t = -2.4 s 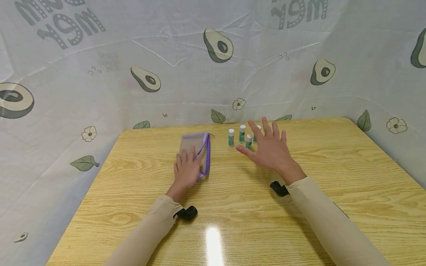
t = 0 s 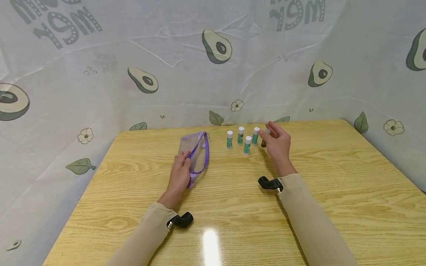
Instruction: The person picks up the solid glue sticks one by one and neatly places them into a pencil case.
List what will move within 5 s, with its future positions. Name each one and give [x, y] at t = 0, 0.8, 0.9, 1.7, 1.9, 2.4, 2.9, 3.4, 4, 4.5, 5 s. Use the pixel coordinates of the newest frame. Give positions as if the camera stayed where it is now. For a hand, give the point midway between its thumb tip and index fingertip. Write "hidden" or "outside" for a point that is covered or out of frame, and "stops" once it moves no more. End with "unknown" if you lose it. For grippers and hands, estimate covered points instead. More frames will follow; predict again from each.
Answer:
dark brown glue stick with gray cap: [265, 140] [265, 138] [265, 138] [266, 138] [265, 138] [265, 138] [266, 136] [268, 132] [270, 125] [269, 120] [268, 116]
right hand: [269, 125] [270, 133] [270, 133] [269, 134] [269, 134] [270, 134] [270, 132] [270, 128] [275, 120] [272, 114] [272, 109]

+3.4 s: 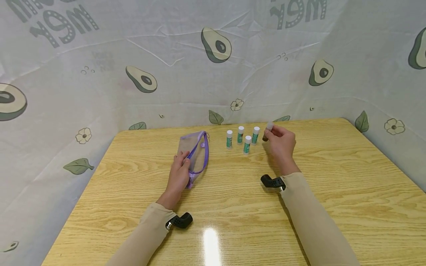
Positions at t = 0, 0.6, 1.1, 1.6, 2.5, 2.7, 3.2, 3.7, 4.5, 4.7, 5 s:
dark brown glue stick with gray cap: [268, 132] [270, 125] [269, 120] [268, 115] [266, 112] [264, 112] [256, 112] [248, 112] [238, 112] [236, 112] [232, 113]
right hand: [271, 128] [275, 119] [273, 113] [272, 109] [270, 106] [267, 106] [259, 107] [251, 107] [240, 107] [238, 107] [235, 107]

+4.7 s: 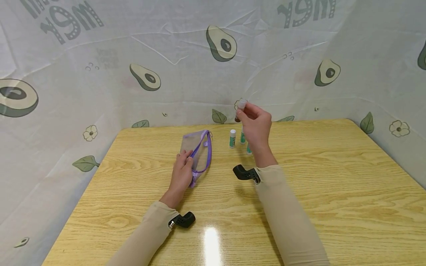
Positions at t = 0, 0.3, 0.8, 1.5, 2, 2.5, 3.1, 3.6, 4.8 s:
dark brown glue stick with gray cap: [240, 112] [237, 112] [230, 112] [223, 110] [219, 111] [215, 110] [211, 110] [210, 115] [209, 131]
right hand: [243, 106] [240, 106] [234, 107] [226, 107] [223, 107] [219, 106] [214, 106] [212, 112] [212, 128]

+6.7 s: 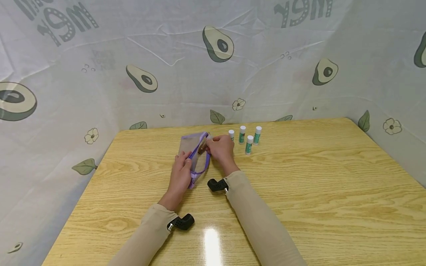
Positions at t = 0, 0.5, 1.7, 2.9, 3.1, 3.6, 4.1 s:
right hand: [213, 140] [210, 141] [212, 133] [205, 114] [205, 115] [211, 114] [220, 109]

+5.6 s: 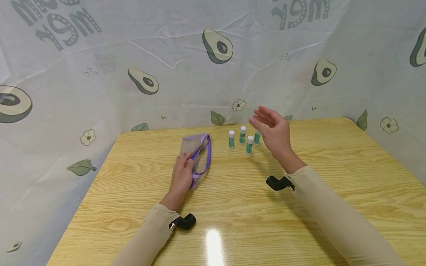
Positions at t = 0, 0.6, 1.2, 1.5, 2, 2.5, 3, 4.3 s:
green glue stick with white cap: [250, 145] [250, 145] [249, 145] [249, 145] [249, 145] [248, 144] [247, 139] [247, 121]
right hand: [259, 113] [255, 124] [252, 137] [251, 139] [252, 141] [252, 139] [250, 134] [250, 116]

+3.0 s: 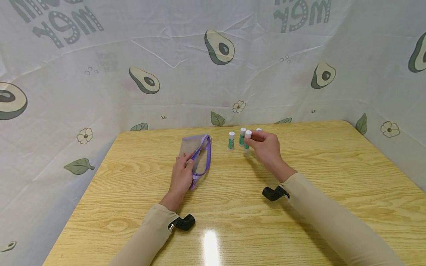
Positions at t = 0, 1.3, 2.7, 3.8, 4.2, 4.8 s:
green glue stick with white cap: [247, 140] [247, 122] [241, 111] [217, 122] [215, 120] [212, 122]
right hand: [250, 136] [251, 117] [244, 105] [221, 114] [218, 113] [214, 114]

